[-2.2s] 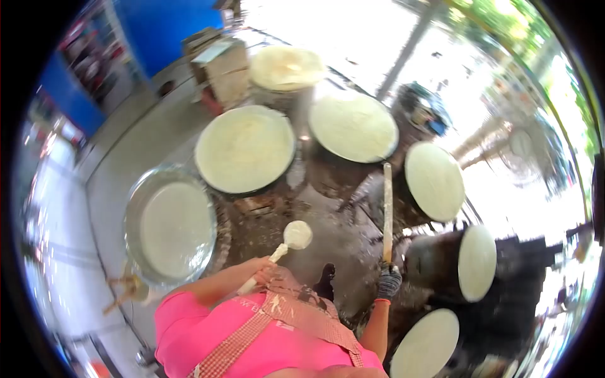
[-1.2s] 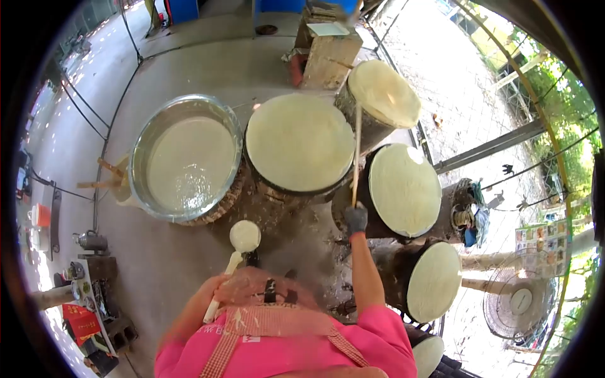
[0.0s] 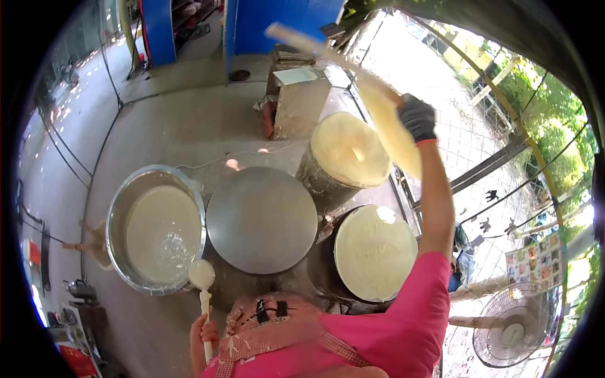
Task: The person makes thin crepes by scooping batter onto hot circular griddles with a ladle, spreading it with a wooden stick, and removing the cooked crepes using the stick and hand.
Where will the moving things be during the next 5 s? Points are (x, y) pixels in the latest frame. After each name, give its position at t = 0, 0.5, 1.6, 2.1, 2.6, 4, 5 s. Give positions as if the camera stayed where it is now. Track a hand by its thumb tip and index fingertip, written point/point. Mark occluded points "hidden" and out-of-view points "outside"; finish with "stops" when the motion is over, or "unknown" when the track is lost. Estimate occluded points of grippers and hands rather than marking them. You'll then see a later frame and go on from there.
batter-coated ladle: (205, 299) (208, 299) (116, 257) (30, 216) (119, 257) (206, 219) (184, 262)
long flat wooden stick: (336, 61) (298, 152) (175, 266) (85, 195) (186, 275) (279, 217) (268, 224)
thin round crepe: (389, 128) (354, 149) stops
left hand: (202, 317)/(208, 309) (206, 318)/(213, 312) (117, 264)/(119, 268) (44, 254)/(43, 239) (115, 272)/(115, 276) (192, 248)/(192, 226) (179, 284)/(174, 262)
right hand: (401, 106)/(405, 107) (335, 168)/(338, 163) (201, 284)/(210, 278) (128, 252)/(132, 250) (220, 306)/(222, 304) (290, 247)/(290, 252) (299, 250)/(296, 251)

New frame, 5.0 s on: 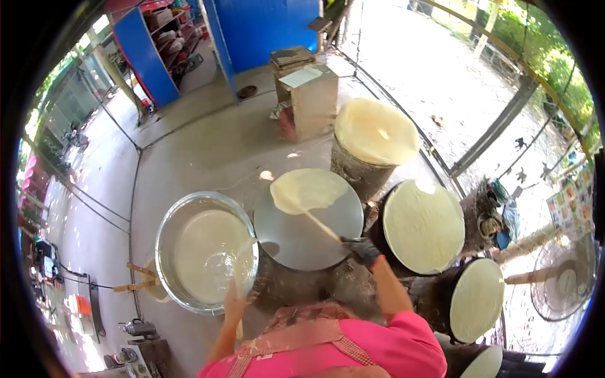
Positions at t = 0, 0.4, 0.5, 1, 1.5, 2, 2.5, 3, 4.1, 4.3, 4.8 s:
batter-coated ladle: (241, 274) (236, 295) (237, 301) (234, 308) (232, 316) (225, 328) (205, 336) (204, 356) (255, 335) (263, 333) (237, 335)
long flat wooden stick: (315, 220) (322, 215) (326, 191) (296, 211) (297, 230) (306, 248) (273, 271) (301, 268) (319, 270) (352, 202) (358, 224)
left hand: (240, 296)/(231, 277) (249, 322)/(236, 304) (250, 325)/(237, 309) (250, 334)/(237, 320) (251, 340)/(238, 329) (243, 352)/(230, 339) (216, 362)/(207, 347) (210, 377)/outside (250, 355)/(251, 360) (258, 352)/(259, 357) (241, 354)/(243, 359)
right hand: (350, 238)/(348, 239) (353, 225)/(348, 223) (348, 216)/(345, 215) (344, 214)/(341, 218) (346, 221)/(345, 225) (361, 238)/(364, 240) (304, 312)/(308, 307) (322, 298)/(325, 297) (349, 291)/(354, 286) (364, 234)/(367, 233) (357, 262)/(352, 263)

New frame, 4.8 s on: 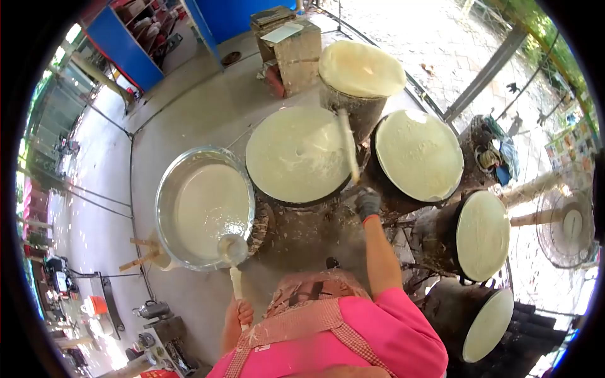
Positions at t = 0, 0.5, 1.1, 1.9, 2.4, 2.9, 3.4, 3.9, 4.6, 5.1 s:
batter-coated ladle: (235, 275) (233, 266) (271, 182) (326, 243) (401, 269) (397, 270) (366, 280) (308, 273) (318, 234) (281, 230)
long flat wooden stick: (349, 147) (331, 154) (329, 182) (377, 213) (476, 316) (452, 249) (493, 203) (409, 77) (415, 52) (374, 45)
thin round crepe: (483, 235) (483, 235) (483, 235) (483, 235) (483, 235) (483, 235) (489, 232) (459, 129) (361, 67) (360, 69)
left hand: (241, 297)/(243, 302) (233, 283)/(231, 290) (282, 193)/(279, 196) (310, 266)/(324, 263) (387, 277)/(398, 279) (384, 278)/(395, 280) (358, 291)/(367, 289) (305, 286)/(311, 288) (322, 252)/(330, 241) (287, 250)/(291, 236)
right hand: (352, 187)/(348, 189) (349, 177)/(352, 174) (347, 213)/(354, 211) (390, 274)/(391, 270) (449, 341)/(450, 343) (461, 292)/(466, 285) (525, 244)/(525, 243) (462, 77)/(461, 75) (400, 75)/(399, 78) (385, 73)/(389, 76)

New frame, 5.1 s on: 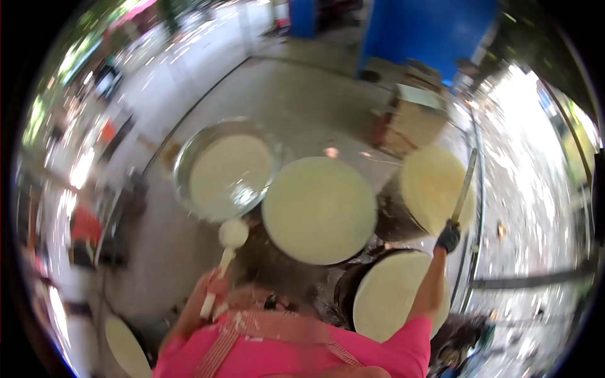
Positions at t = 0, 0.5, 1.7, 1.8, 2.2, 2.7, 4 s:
batter-coated ladle: (228, 256) (193, 193) (133, 158) (134, 156) (235, 329) outside (362, 377)
long flat wooden stick: (465, 186) (225, 190) (198, 195) (203, 201) (251, 347) outside outside
left hand: (217, 271)/(229, 267) (194, 197)/(198, 198) (129, 160)/(126, 165) (130, 165)/(127, 170) (229, 322)/(224, 323) outside (337, 365)/(357, 369)
right hand: (448, 219)/(449, 224) (244, 189)/(250, 187) (213, 240)/(218, 236) (210, 250)/(215, 247) (237, 376)/(241, 377) outside outside

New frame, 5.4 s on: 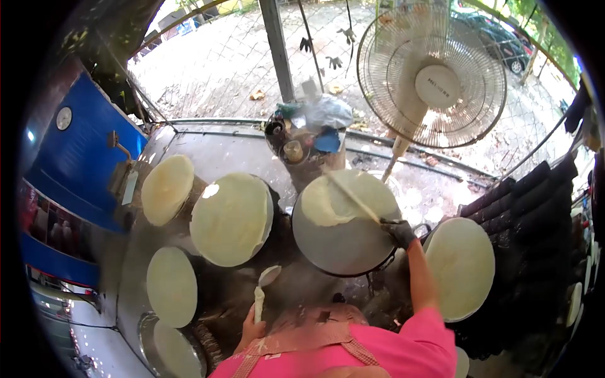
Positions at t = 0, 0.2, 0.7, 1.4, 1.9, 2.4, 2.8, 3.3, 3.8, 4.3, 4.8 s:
batter-coated ladle: (259, 295) (256, 298) (248, 309) (239, 317) (217, 318) (207, 335) (224, 336) (256, 325) (236, 325) (242, 311) (290, 263)
long flat wooden stick: (353, 197) (339, 232) (340, 230) (324, 236) (306, 267) (315, 281) (328, 274) (386, 239) (392, 252) (371, 258) (380, 280)
left hand: (265, 323)/(258, 304) (261, 325)/(253, 307) (257, 335)/(247, 319) (247, 344)/(239, 327) (218, 343)/(215, 325) (205, 358)/(209, 345) (220, 358)/(226, 350) (251, 346)/(255, 335) (231, 338)/(231, 347) (236, 322)/(231, 330) (295, 279)/(293, 276)
right hand: (385, 226)/(382, 221) (386, 250)/(380, 246) (387, 238)/(381, 234) (384, 236)/(387, 239) (329, 312)/(332, 312) (324, 309)/(329, 307) (342, 300)/(338, 298) (387, 274)/(389, 278) (385, 282)/(382, 281) (378, 275)/(382, 269) (379, 305)/(383, 305)

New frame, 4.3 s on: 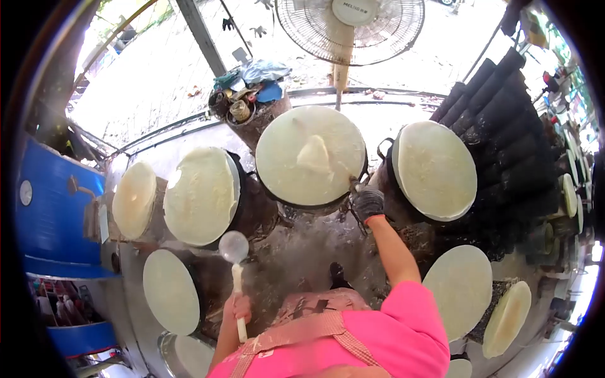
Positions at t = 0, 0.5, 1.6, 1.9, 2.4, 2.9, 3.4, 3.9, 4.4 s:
batter-coated ladle: (237, 274) (265, 198) (235, 302) (228, 328) (226, 331) (226, 352) (211, 349) (174, 339) (181, 358)
long flat wooden stick: (344, 173) (362, 195) (272, 198) (268, 221) (202, 268) (143, 228) (56, 213) (127, 146) (115, 194)
thin round crepe: (200, 196) (200, 196) (200, 196) (200, 196) (200, 196) (189, 206) (107, 185) (132, 201) (130, 208)
left hand: (236, 288)/(234, 299) (276, 213)/(272, 211) (240, 312)/(242, 316) (234, 337)/(235, 342) (235, 343)/(234, 338) (236, 359)/(233, 355) (225, 358)/(221, 353) (182, 345)/(176, 335) (192, 364)/(188, 363)
right hand: (357, 186)/(359, 181) (372, 221)/(376, 221) (313, 232)/(320, 225) (308, 244)/(319, 238) (229, 235)/(221, 232) (161, 185)/(159, 181) (66, 180)/(68, 176) (140, 171)/(143, 175) (135, 195)/(141, 192)

